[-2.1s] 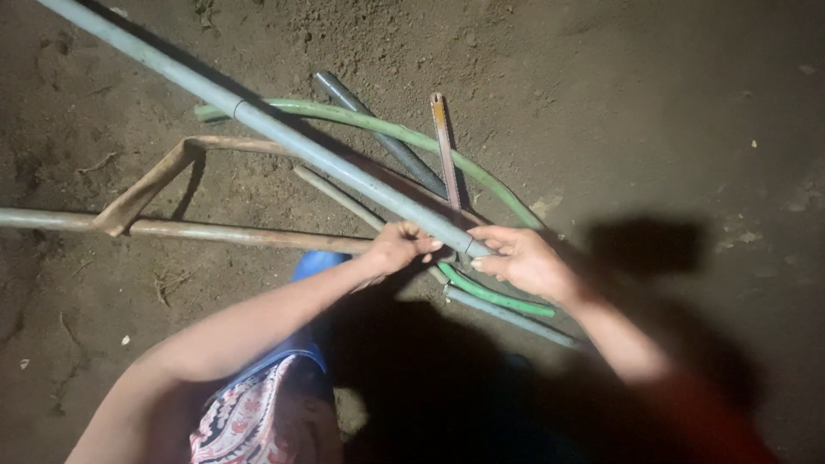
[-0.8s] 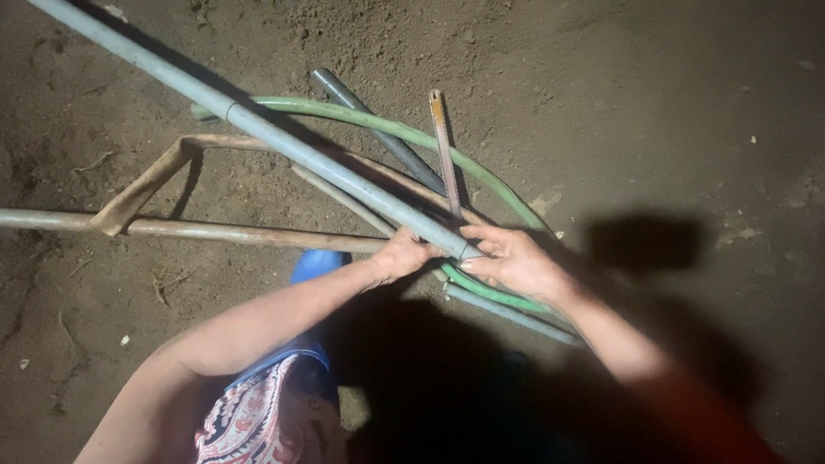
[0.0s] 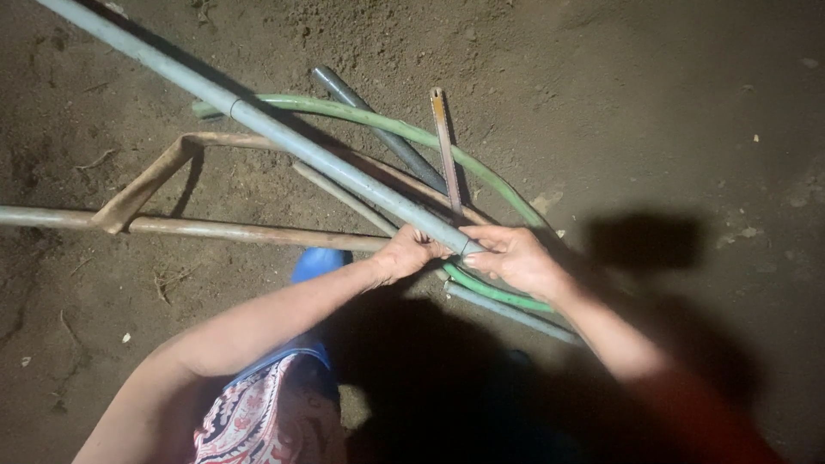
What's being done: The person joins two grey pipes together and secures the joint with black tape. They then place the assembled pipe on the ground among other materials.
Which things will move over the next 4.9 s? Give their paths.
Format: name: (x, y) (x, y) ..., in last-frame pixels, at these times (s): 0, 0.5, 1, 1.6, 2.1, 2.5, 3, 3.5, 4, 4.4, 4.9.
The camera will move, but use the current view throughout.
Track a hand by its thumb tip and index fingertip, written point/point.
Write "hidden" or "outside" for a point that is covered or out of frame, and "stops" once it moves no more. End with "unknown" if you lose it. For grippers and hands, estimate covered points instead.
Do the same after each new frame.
long grey pipe: (233, 107) (241, 99) (240, 107) (237, 114) (229, 123) (222, 120) (226, 119) (234, 118) (242, 117) (238, 119) (247, 120)
short grey pipe: (490, 260) (496, 244) (493, 253) (530, 285) (518, 293) (470, 269) (477, 263) (480, 256) (486, 252) (491, 254) (497, 257)
black tape roll: (438, 245) (426, 283) (438, 290) (475, 201) (459, 221) (448, 235) (440, 255) (428, 281) (457, 307) (511, 247) (514, 197)
left hand: (453, 251)/(456, 250) (444, 284)/(432, 282) (459, 259)/(450, 275) (472, 180)/(474, 234) (411, 277)/(403, 268) (451, 267)/(449, 221) (453, 262)/(446, 257) (425, 309)/(411, 292) (444, 341)/(446, 323) (495, 286)/(507, 264) (521, 208)/(506, 213)
right hand: (463, 262)/(464, 230) (468, 249)/(470, 216) (463, 255)/(462, 230) (454, 267)/(460, 249) (453, 280)/(452, 250) (451, 282)/(454, 248) (449, 274)/(454, 242) (455, 261)/(452, 235) (461, 262)/(463, 235) (461, 269)/(465, 246) (462, 264)/(471, 249)

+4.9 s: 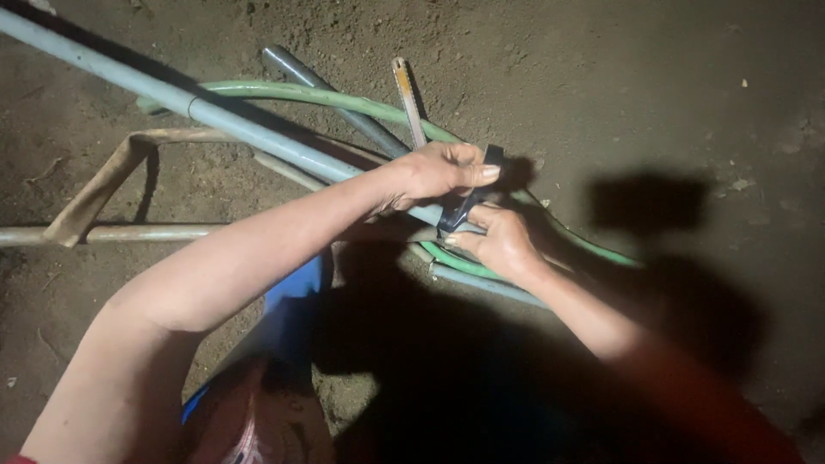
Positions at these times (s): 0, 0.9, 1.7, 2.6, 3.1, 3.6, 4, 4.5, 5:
long grey pipe: (192, 107) (184, 112) (172, 108) (170, 109) (174, 104) (183, 107) (180, 107) (172, 103) (174, 99)
short grey pipe: (480, 231) (526, 268) (469, 238) (469, 238) (472, 236) (471, 232) (469, 236) stops
black tape roll: (490, 165) (483, 172) (418, 242) (424, 251) (432, 269) (433, 265) (451, 259) (469, 193) (462, 179)
left hand: (498, 177)/(484, 183) (496, 174)/(478, 186) (406, 261)/(397, 252) (425, 265)/(424, 252) (428, 294)/(424, 281) (431, 293)/(427, 284) (446, 285)/(441, 275) (472, 193)/(467, 204) (470, 172)/(464, 180)

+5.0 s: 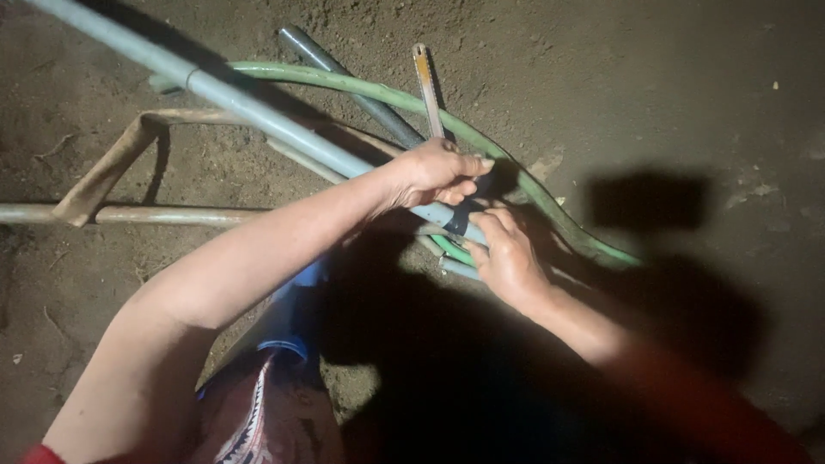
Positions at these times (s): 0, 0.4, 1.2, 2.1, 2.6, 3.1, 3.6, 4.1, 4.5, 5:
long grey pipe: (190, 77) (199, 78) (222, 74) (218, 82) (201, 86) (248, 53) (254, 61) (208, 32) (253, 56) (253, 56)
short grey pipe: (480, 235) (473, 239) (488, 218) (488, 217) (479, 226) (485, 203) (491, 211) (523, 229) (596, 260) (596, 260)
black tape roll: (481, 173) (463, 147) (471, 282) (398, 301) (375, 314) (366, 321) (387, 312) (478, 295) (513, 236) (499, 187)
left hand: (490, 165)/(483, 174) (477, 152)/(466, 156) (462, 318)/(466, 298) (383, 337)/(388, 320) (359, 347)/(371, 331) (353, 351)/(364, 334) (360, 336)/(381, 326) (463, 316)/(469, 301) (508, 248)/(511, 239) (487, 224)/(488, 210)
right hand: (466, 249)/(470, 219) (458, 249)/(461, 219) (470, 223)/(472, 205) (473, 226)/(464, 202) (453, 235)/(455, 205) (471, 186)/(470, 184) (468, 211)/(458, 198) (488, 241)/(476, 251) (569, 233)/(563, 224) (558, 216)/(554, 210)

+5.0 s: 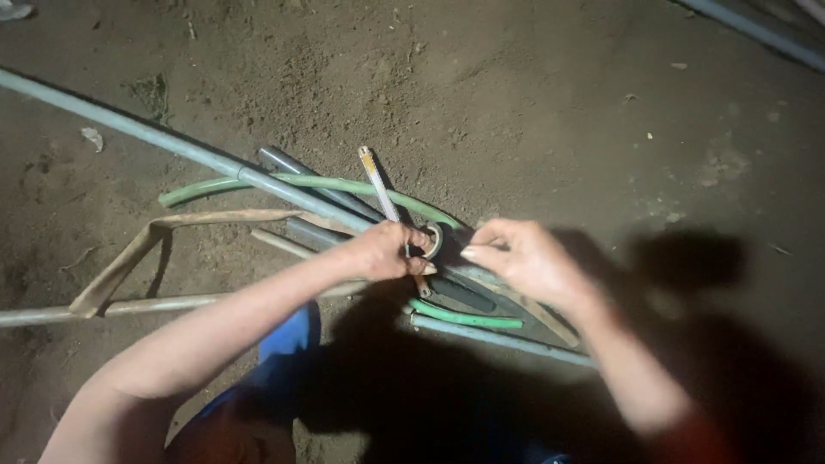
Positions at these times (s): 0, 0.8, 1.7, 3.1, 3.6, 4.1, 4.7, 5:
black tape roll: (429, 241) (449, 222) (480, 242) (417, 193) (402, 192) (411, 191) (442, 281) (446, 299)
left hand: (423, 271)/(426, 260) (447, 246)/(452, 226) (478, 266)/(487, 239) (420, 202)/(419, 195) (402, 196)/(404, 200) (407, 194)/(411, 193) (433, 268)/(435, 273) (439, 300)/(441, 296)
right hand: (469, 255)/(468, 251) (497, 277)/(491, 274) (461, 288)/(460, 289) (433, 286)/(437, 280) (434, 295)/(435, 294) (444, 292)/(440, 284) (477, 253)/(472, 245) (464, 283)/(458, 269)

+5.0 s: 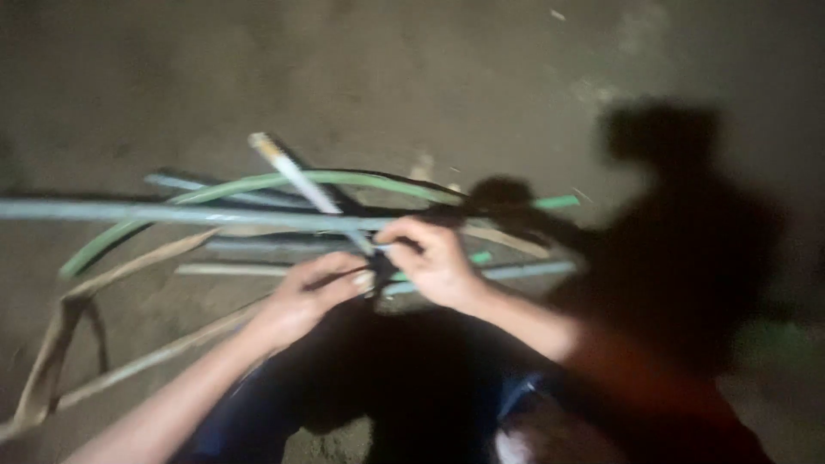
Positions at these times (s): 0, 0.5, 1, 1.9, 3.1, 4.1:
long grey pipe: (139, 211) (139, 211) (139, 211) (139, 211) (139, 211) (107, 193)
short grey pipe: (447, 227) (447, 227) (447, 227) (447, 227) (447, 227) (525, 209)
black tape roll: (378, 273) (401, 293) hidden hidden hidden hidden
hacksaw blade with yellow end: (318, 196) (318, 196) (318, 196) (318, 196) (356, 247) (355, 250)
left hand: (370, 278)/(374, 272) (401, 287)/(400, 289) (332, 354)/(351, 314) (298, 390)/(299, 363) (326, 380)/(319, 353) (252, 207)/(257, 194)
right hand: (393, 249)/(380, 239) (399, 289)/(392, 260) (584, 362)/(591, 379) (490, 282)/(495, 274) (405, 303)/(407, 295) (542, 231)/(543, 211)

